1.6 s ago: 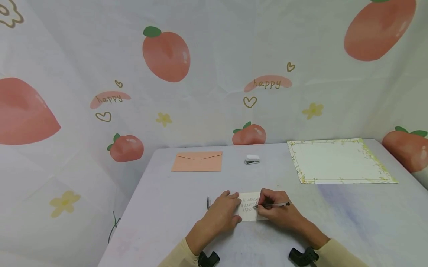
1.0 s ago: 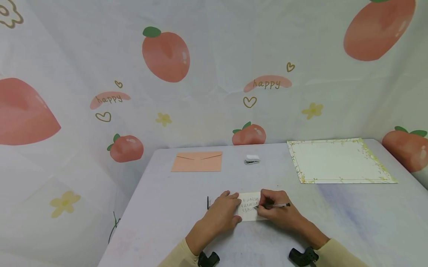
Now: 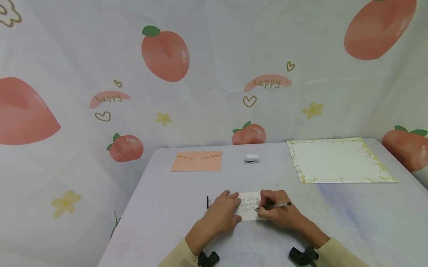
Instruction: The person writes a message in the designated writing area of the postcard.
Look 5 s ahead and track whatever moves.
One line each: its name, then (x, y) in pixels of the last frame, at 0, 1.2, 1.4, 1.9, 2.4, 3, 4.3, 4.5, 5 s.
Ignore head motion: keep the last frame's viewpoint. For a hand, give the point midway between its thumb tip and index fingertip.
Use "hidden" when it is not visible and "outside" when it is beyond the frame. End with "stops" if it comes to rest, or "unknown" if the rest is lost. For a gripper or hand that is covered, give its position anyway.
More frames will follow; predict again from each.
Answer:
clear gel pen with black grip: (274, 206) (275, 205) (275, 205) (275, 205) (275, 205) (274, 205) (276, 199) (279, 196) (319, 202)
right hand: (260, 211) (261, 209) (261, 210) (260, 210) (261, 210) (261, 209) (261, 203) (264, 201) (301, 206)

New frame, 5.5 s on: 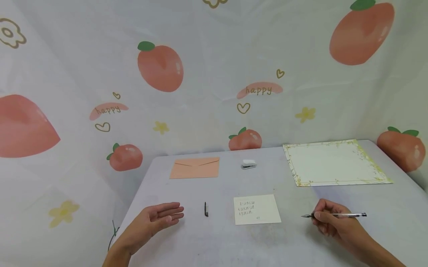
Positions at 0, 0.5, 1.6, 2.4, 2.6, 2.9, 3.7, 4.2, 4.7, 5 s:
clear gel pen with black grip: (334, 215) (316, 222) (304, 222) (306, 222) (305, 223) (299, 225) (281, 228) (280, 229) (276, 233) (274, 234)
clear pen cap with black clip: (207, 209) (207, 209) (207, 209) (217, 216) (222, 221) (232, 227) (247, 231) (250, 232) (253, 234) (251, 235)
left hand: (173, 212) (188, 212) (206, 212) (216, 223) (221, 228) (230, 234) (246, 238) (249, 239) stops
right hand: (316, 218) (299, 225) (287, 228) (289, 227) (289, 226) (284, 229) (267, 230) (265, 232) (262, 237) (260, 238)

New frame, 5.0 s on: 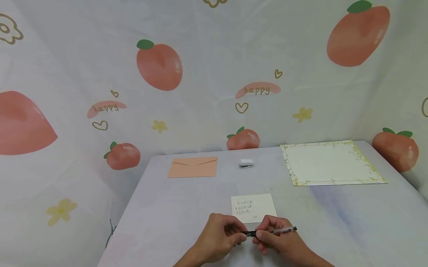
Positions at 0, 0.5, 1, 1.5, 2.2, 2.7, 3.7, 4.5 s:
clear gel pen with black grip: (271, 232) (270, 231) (259, 231) (259, 238) (263, 237) (282, 218) (293, 213) (287, 216)
clear pen cap with black clip: (249, 234) (248, 233) (241, 222) (250, 211) (256, 208) (274, 192) (285, 193) (279, 197)
left hand: (246, 240) (245, 238) (238, 223) (249, 207) (250, 205) (227, 205) (209, 208) (209, 207)
right hand: (258, 237) (255, 236) (266, 235) (260, 241) (259, 234) (279, 217) (291, 214) (291, 214)

